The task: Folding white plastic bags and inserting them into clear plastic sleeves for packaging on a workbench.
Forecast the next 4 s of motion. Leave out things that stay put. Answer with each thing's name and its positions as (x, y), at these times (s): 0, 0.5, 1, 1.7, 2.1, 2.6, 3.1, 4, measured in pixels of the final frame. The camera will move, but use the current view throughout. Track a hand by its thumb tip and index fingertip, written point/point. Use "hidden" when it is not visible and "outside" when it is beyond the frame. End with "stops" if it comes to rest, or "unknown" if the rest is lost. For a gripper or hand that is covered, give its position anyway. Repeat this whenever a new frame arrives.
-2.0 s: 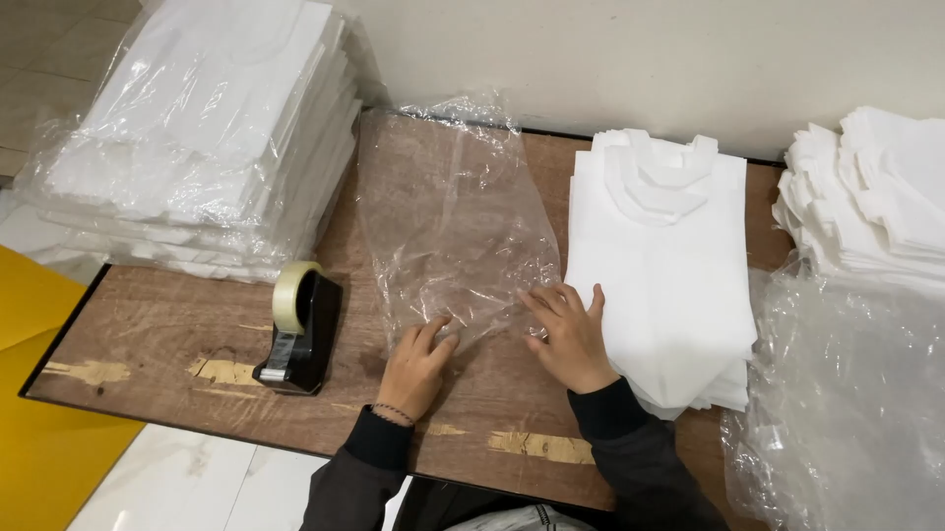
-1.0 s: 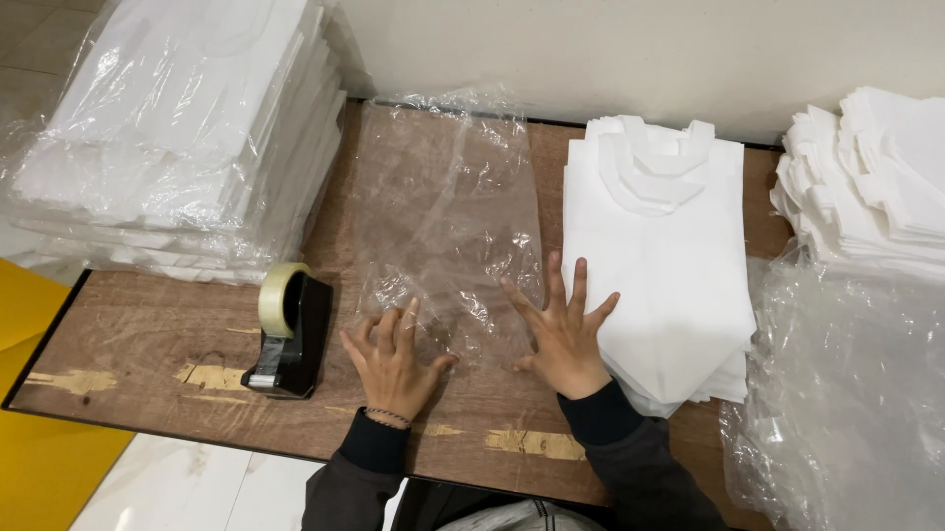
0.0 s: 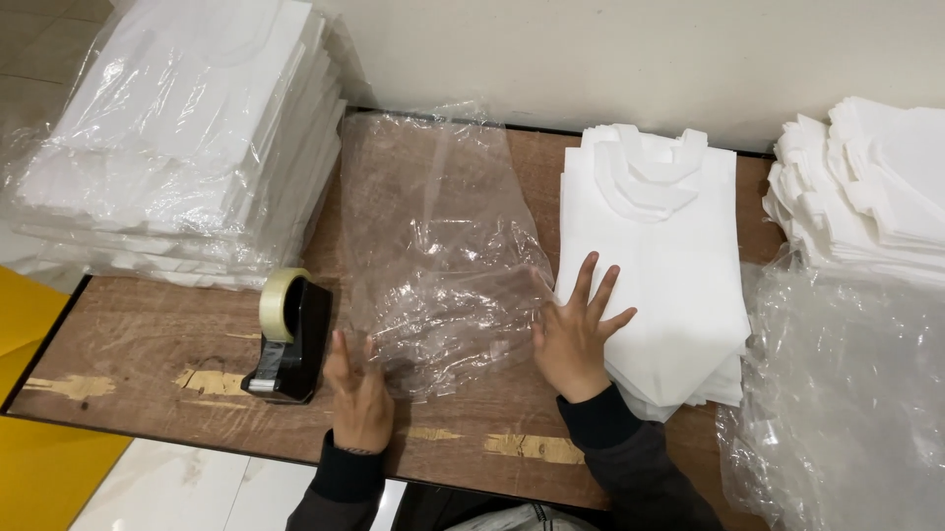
clear plastic sleeve: (443, 251) (446, 265) (445, 253) (448, 221) (451, 241) (450, 239) (455, 240) (470, 246)
bunch of folded white bags: (654, 265) (654, 265) (654, 265) (654, 265) (654, 265) (650, 272) (656, 303) (666, 328)
left hand: (351, 382)/(370, 342) (422, 380)/(420, 375) (428, 389)/(451, 368) (419, 345)/(439, 310) (422, 356)/(438, 359) (421, 359)/(425, 377) (420, 358)/(435, 349) (443, 400)/(463, 399)
right hand: (540, 318)/(527, 267) (463, 413)/(476, 410) (451, 262)/(451, 226) (436, 304)/(431, 261) (603, 362)/(600, 349) (685, 349)/(763, 334) (720, 357)/(746, 353) (737, 393)/(783, 361)

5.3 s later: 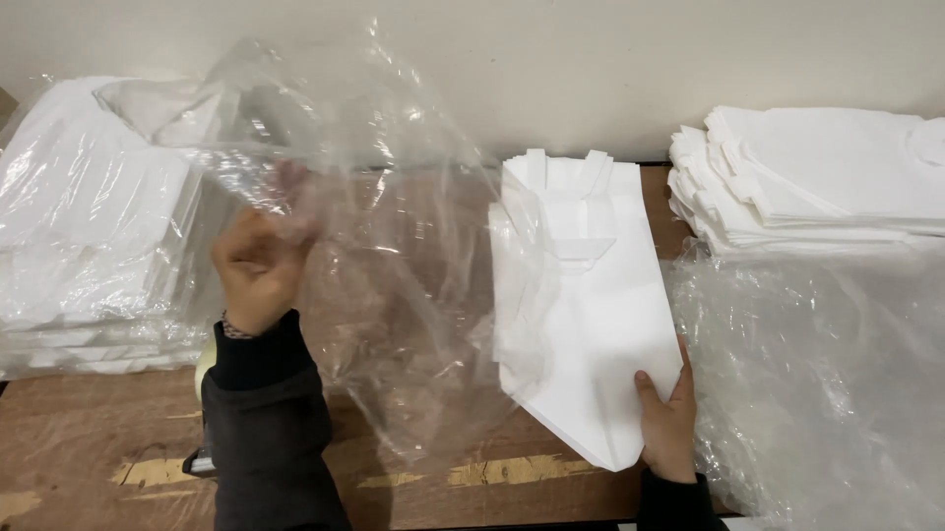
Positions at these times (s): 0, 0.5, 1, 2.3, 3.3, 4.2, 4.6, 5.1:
clear plastic sleeve: (376, 243) (357, 218) (357, 239) (371, 283) (358, 272) (363, 263) (358, 277) (360, 276)
bunch of folded white bags: (588, 324) (583, 328) (583, 330) (672, 312) (496, 453) (494, 395) (462, 423) (456, 406)
left hand: (313, 228)/(307, 216) (292, 265)/(261, 257) (316, 271)/(276, 279) (345, 356)/(366, 302) (355, 369)/(371, 299) (355, 404)/(394, 359) (339, 431)/(363, 375) (338, 448)/(365, 381)
right hand: (642, 374)/(678, 340) (638, 373)/(674, 337) (635, 372)/(670, 338) (718, 443)/(780, 435) (609, 494)/(544, 477) (585, 419)/(589, 400) (555, 446)/(542, 428) (531, 442)/(529, 415)

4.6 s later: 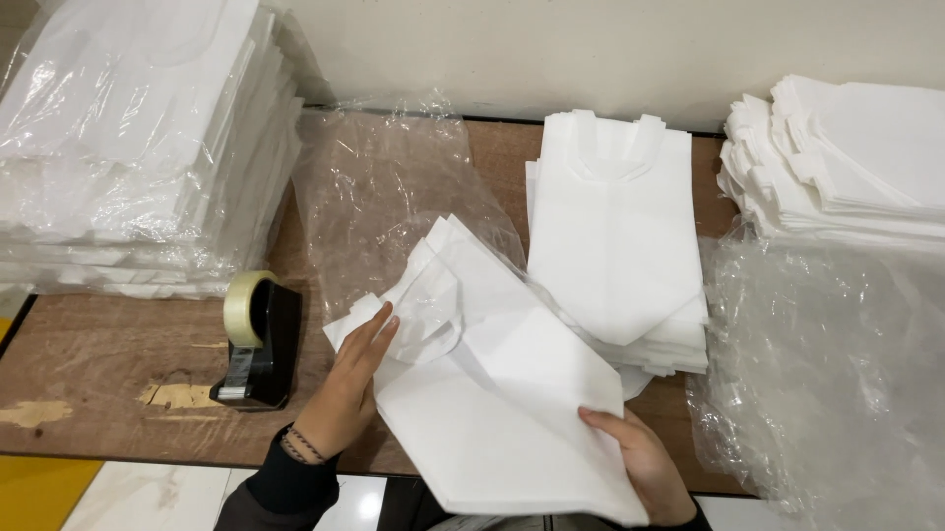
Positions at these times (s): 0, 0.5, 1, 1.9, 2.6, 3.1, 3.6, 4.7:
clear plastic sleeve: (396, 221) (399, 221) (406, 234) (387, 239) (385, 179) (393, 212) (389, 224) (396, 222)
bunch of folded white bags: (487, 381) (482, 364) (440, 298) (371, 163) (370, 111) (388, 181) (391, 187) (401, 201)
left hand: (366, 376)/(396, 322) (364, 392)/(399, 328) (364, 381)/(385, 327) (441, 419)/(444, 409) (421, 356)/(431, 343) (416, 357)/(436, 342) (367, 341)/(389, 331) (350, 350)/(371, 349)
right hand: (584, 412)/(569, 393) (560, 405)/(557, 379) (490, 347)/(513, 298) (456, 222)/(481, 190) (436, 192)/(469, 181) (438, 220)/(467, 200) (412, 229)/(434, 202) (445, 266)/(444, 210)

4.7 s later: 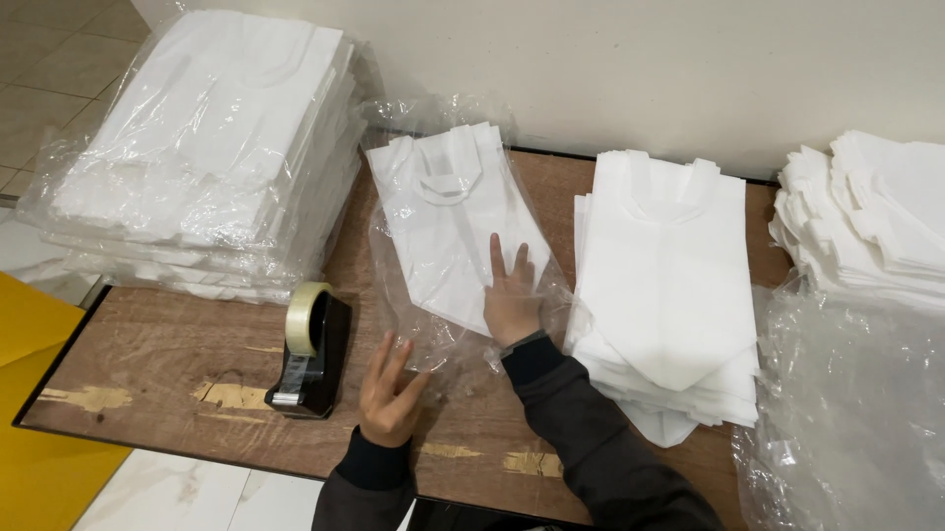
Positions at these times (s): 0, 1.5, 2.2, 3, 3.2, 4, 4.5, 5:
clear plastic sleeve: (461, 248) (474, 251) (475, 250) (478, 250) (479, 252) (480, 249) (489, 254) (494, 241)
bunch of folded white bags: (458, 226) (505, 235) stops
bunch of folded white bags: (666, 268) (666, 268) (674, 279) (682, 309) (678, 313) (688, 329) (774, 341) (611, 434)
left hand: (406, 368)/(427, 369) (436, 383)/(461, 342) (435, 382)/(458, 343) (437, 383)/(458, 343) (436, 382)/(458, 344) (442, 381)/(459, 340) (455, 378)/(472, 331) (466, 364)/(480, 312)
right hand: (494, 292)/(499, 238) (714, 332)/(732, 338) (722, 372)/(773, 368) (736, 375)/(775, 356) (744, 392)/(785, 359) (736, 404)/(749, 386) (811, 472)/(824, 449) (728, 521)/(727, 503)

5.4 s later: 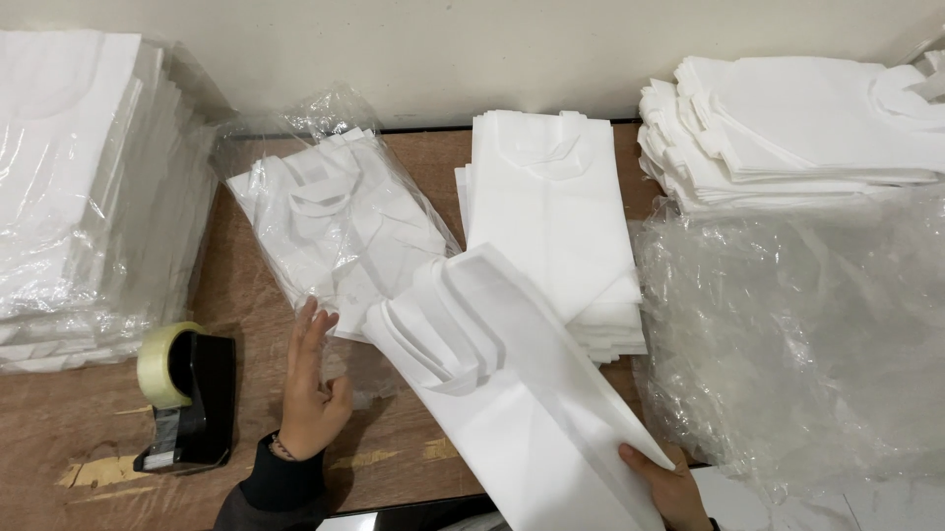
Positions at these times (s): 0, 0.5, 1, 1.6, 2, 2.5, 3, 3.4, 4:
clear plastic sleeve: (343, 239) (340, 241) (339, 246) (345, 251) (334, 250) (332, 257) stops
bunch of folded white bags: (524, 406) (480, 406) (467, 383) (404, 326) (372, 291) (352, 276) (347, 275) (341, 261) (338, 251)
left hand: (336, 372)/(326, 315) (343, 380)/(336, 314) (351, 386)/(347, 322) (340, 392)/(345, 345) (329, 393)/(333, 357) (323, 395)/(331, 360) (324, 394)/(340, 362) stops
right hand: (623, 446)/(619, 445) (586, 461)/(573, 433) (560, 405)/(551, 379) (487, 371)/(491, 348) (459, 342)/(469, 317) (417, 323)/(433, 293) (409, 339)/(432, 296) (392, 344)/(394, 324) (392, 327)/(388, 300)

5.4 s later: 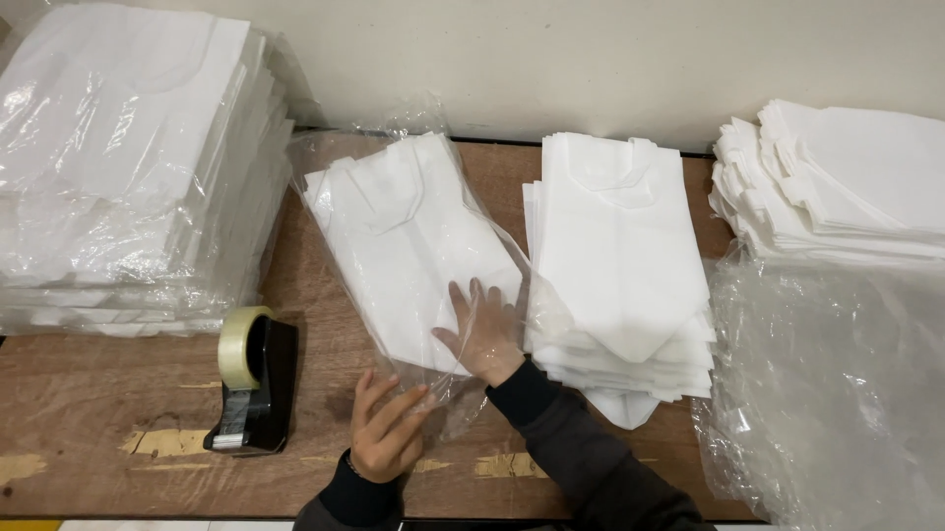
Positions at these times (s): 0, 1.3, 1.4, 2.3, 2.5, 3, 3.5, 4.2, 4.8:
bunch of folded white bags: (419, 254) (406, 231) (407, 232) (407, 229) (410, 231) stops
left hand: (420, 413)/(432, 400) (422, 419)/(449, 376) (423, 431)/(450, 375) (432, 427)/(453, 376) (430, 427)/(453, 376) (433, 430)/(452, 373) stops
right hand: (436, 331)/(449, 290) (439, 339)/(450, 296) (436, 334)/(452, 298) (431, 335)/(443, 295) (461, 339)/(454, 291) (509, 429)/(481, 379) (696, 295)/(710, 290) (670, 306)/(740, 282) (689, 297)/(693, 285)

